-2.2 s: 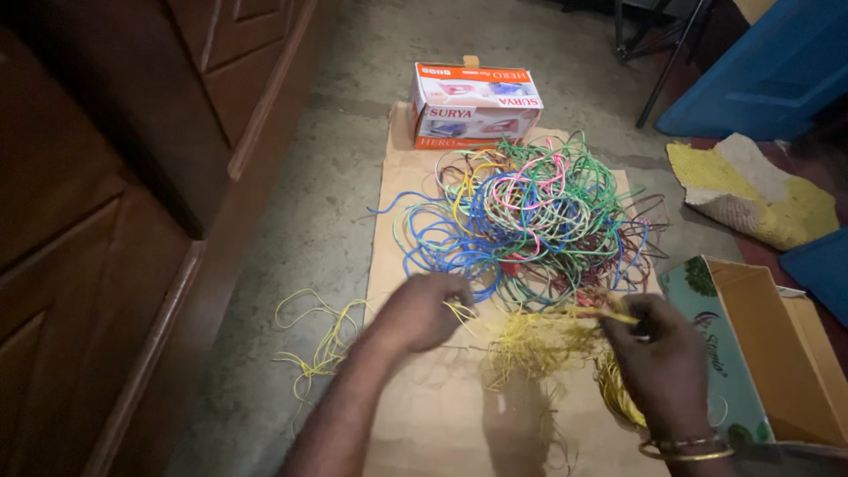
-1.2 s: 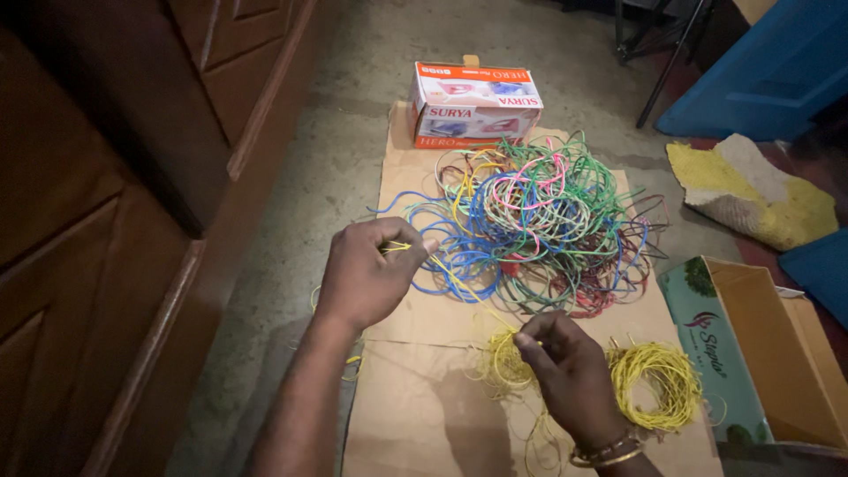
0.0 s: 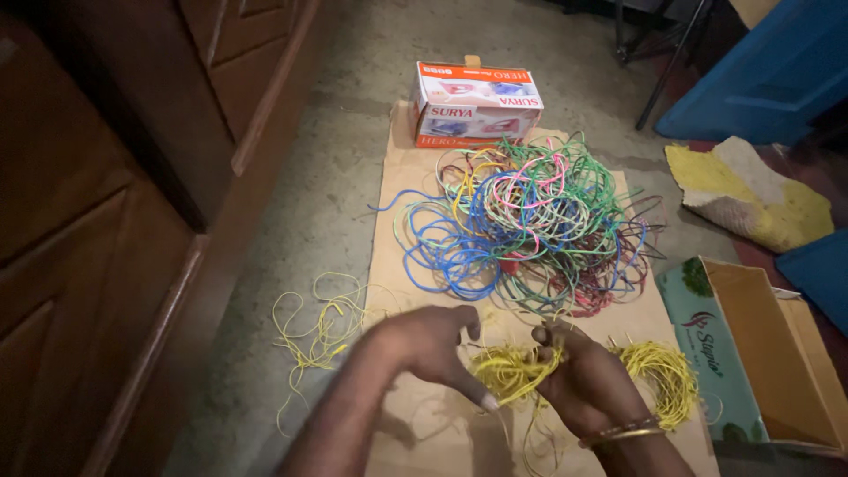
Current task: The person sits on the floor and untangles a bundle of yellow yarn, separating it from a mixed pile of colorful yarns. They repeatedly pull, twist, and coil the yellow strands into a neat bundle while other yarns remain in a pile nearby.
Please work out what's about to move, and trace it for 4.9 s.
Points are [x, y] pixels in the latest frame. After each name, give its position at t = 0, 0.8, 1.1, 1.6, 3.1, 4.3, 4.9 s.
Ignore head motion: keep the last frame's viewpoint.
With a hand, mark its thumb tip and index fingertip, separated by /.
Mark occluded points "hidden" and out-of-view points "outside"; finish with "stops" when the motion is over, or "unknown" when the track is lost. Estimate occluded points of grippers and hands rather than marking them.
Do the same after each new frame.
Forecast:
tangled bundle of yellow yarn: [510, 372] [484, 347] [477, 349] [473, 351] [394, 297] [468, 342] [441, 312]
left hand: [480, 398]/[472, 341] [463, 327]/[470, 319] [442, 279]/[440, 269] [449, 296]/[439, 274] [378, 223]/[368, 196] [483, 342]/[483, 314] [360, 238]/[357, 221]
right hand: [550, 324]/[536, 324] [523, 367]/[523, 364] [523, 359]/[534, 370] [545, 349]/[538, 355] [576, 348]/[581, 339] [523, 321]/[518, 314] [514, 358]/[530, 378]

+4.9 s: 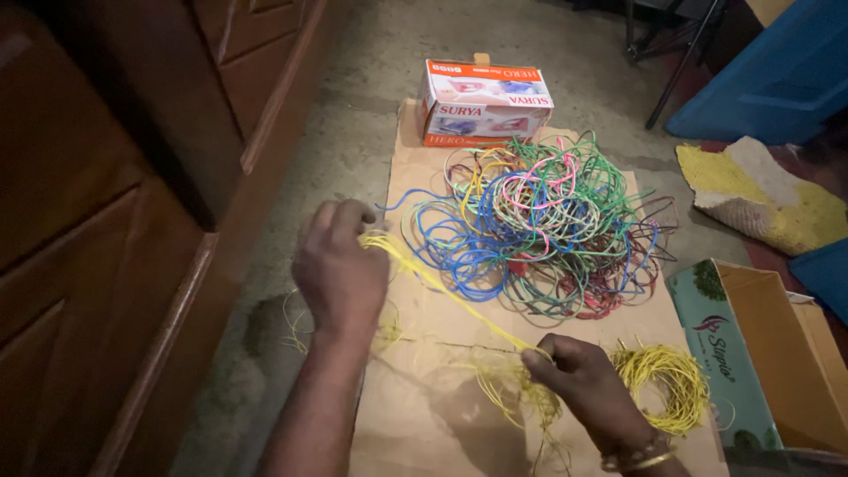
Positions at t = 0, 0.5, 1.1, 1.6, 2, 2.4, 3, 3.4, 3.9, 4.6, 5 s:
tangled bundle of yellow yarn: [450, 311] [414, 316] [400, 318] [420, 340] [421, 342] [438, 330] [435, 329] [470, 318] [460, 325] [472, 313] [475, 324]
left hand: [371, 236]/[368, 219] [303, 201]/[290, 220] [261, 180]/[328, 212] [372, 289]/[342, 253] [482, 382]/[482, 363] [505, 283]/[499, 283] [510, 310]/[483, 339] [477, 303]/[462, 303] [477, 270]/[484, 295] [445, 250]/[434, 266] [507, 325]/[480, 334]
right hand: [523, 358]/[539, 378] [614, 342]/[625, 355] [623, 335]/[575, 345] [580, 370]/[569, 387] [577, 363]/[569, 368] [538, 366]/[535, 383] [532, 351]/[520, 338] [599, 350]/[574, 353] [517, 347]/[527, 313] [540, 326]/[534, 327] [523, 332]/[525, 322]

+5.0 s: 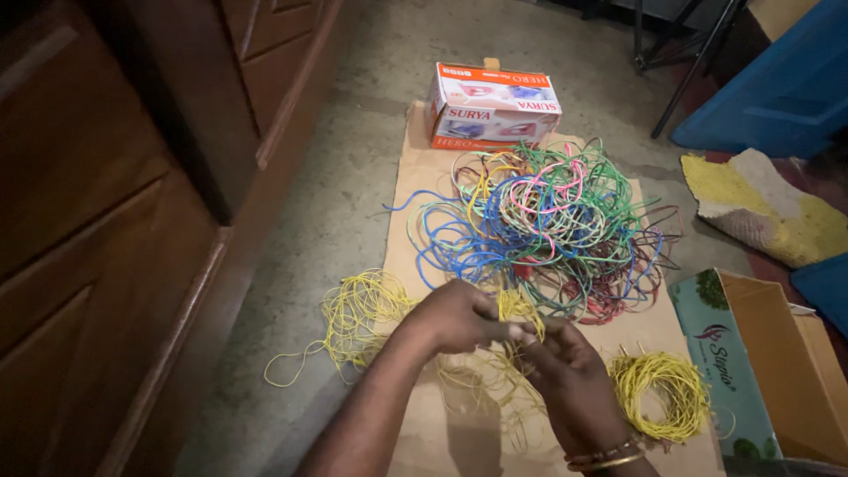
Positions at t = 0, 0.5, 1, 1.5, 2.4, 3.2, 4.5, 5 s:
tangled bundle of yellow yarn: [484, 329] [472, 314] [448, 331] [434, 327] [408, 324] [410, 352] [434, 338] [439, 330]
left hand: [516, 330]/[489, 338] [446, 251]/[444, 266] [467, 241]/[477, 204] [442, 274]/[418, 270] [404, 291]/[396, 282] [506, 329]/[505, 308] [446, 321]/[437, 319] [454, 305]/[448, 284]
right hand: [531, 338]/[532, 328] [584, 321]/[589, 316] [572, 261]/[565, 256] [535, 386]/[532, 368] [680, 343]/[678, 345] [509, 347]/[515, 320] [518, 342]/[528, 310] [521, 329]/[521, 328]

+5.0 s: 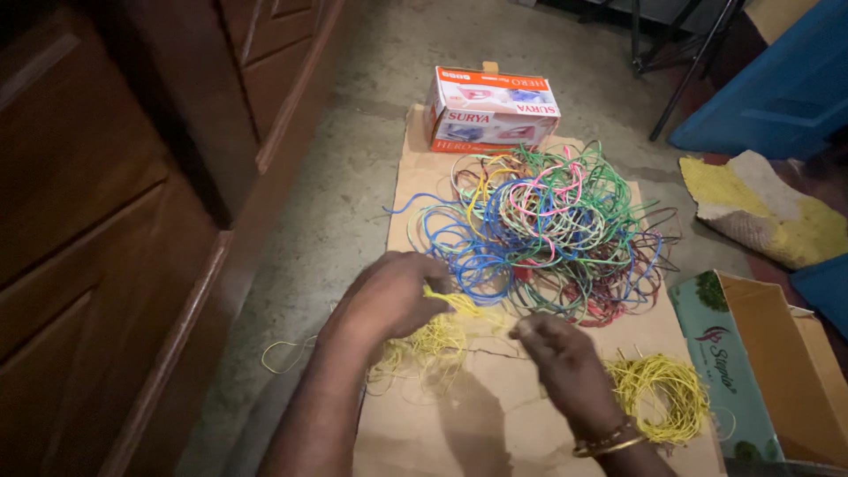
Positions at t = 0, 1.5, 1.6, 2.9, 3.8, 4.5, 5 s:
tangled bundle of yellow yarn: [435, 334] [441, 338] [437, 334] [421, 329] [453, 360] [390, 334] [389, 336]
left hand: [450, 308]/[444, 288] [474, 275]/[456, 281] [456, 259]/[440, 273] [397, 218]/[409, 212] [512, 332]/[511, 313] [384, 246]/[375, 231] [368, 316]/[357, 270]
right hand: [517, 333]/[517, 331] [495, 385]/[489, 376] [497, 385]/[489, 375] [566, 337]/[574, 339] [607, 334]/[615, 328] [659, 352]/[663, 323] [548, 373]/[551, 358]

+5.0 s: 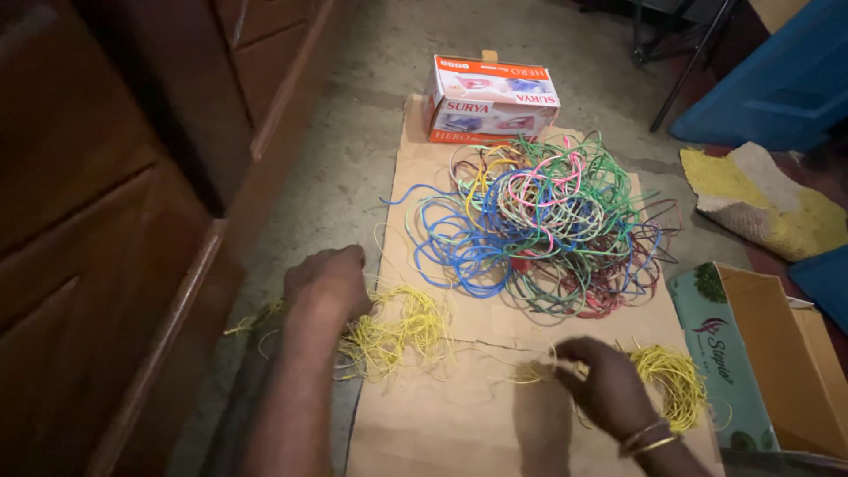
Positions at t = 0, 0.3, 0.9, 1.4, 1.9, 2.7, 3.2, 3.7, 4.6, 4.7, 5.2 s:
tangled bundle of yellow yarn: [391, 331] [369, 325] [369, 325] [373, 345] [393, 362] [371, 357] [370, 374] [432, 385] [459, 366] [448, 370] [482, 386]
left hand: [369, 312]/[358, 265] [525, 300]/[516, 250] [534, 385]/[533, 384] [587, 409]/[589, 387] [497, 369]/[465, 361] [559, 410]/[537, 393] [526, 450]/[521, 418] [475, 419]/[450, 399] [329, 363]/[308, 350] [349, 359]/[334, 339] [497, 430]/[469, 428]
right hand: [551, 367]/[555, 352] [551, 395]/[544, 366] [577, 400]/[572, 396] [594, 417]/[609, 361] [702, 336]/[701, 346] [563, 400]/[551, 363] [566, 427]/[555, 416] [569, 407]/[566, 415] [591, 396]/[592, 403] [586, 404]/[586, 404] [566, 403]/[554, 399]

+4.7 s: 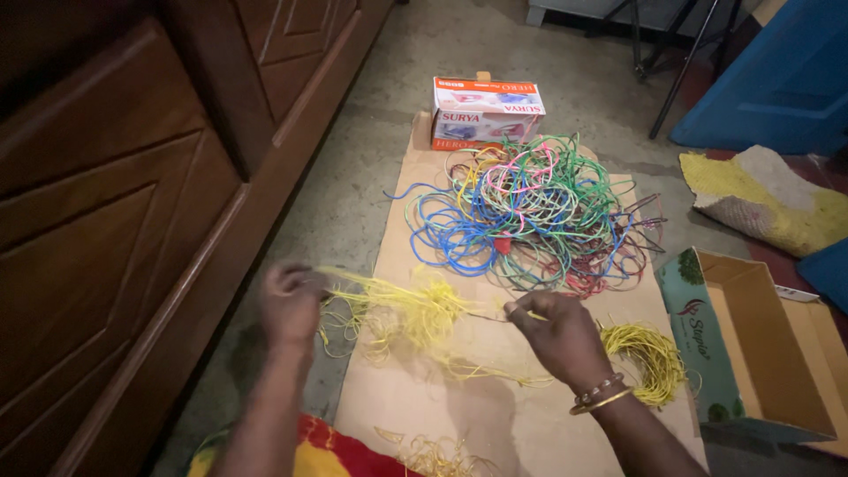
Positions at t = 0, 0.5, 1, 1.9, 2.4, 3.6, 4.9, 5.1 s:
tangled bundle of yellow yarn: [421, 313] [447, 324] [455, 338] [429, 319] [436, 317] [460, 331] [449, 336] [453, 339]
left hand: [324, 274]/[316, 261] [439, 335]/[417, 335] [460, 339]/[469, 289] [432, 311]/[414, 311] [438, 326]/[420, 319] [444, 320]/[439, 312] [428, 320]/[433, 310] [441, 330]/[443, 319]
right hand: [509, 312]/[513, 317] [493, 313]/[489, 315] [481, 328]/[476, 323] [483, 330]/[486, 327] [468, 340]/[473, 325] [473, 329]/[479, 331] [467, 326]/[466, 317] [458, 332]/[463, 326]

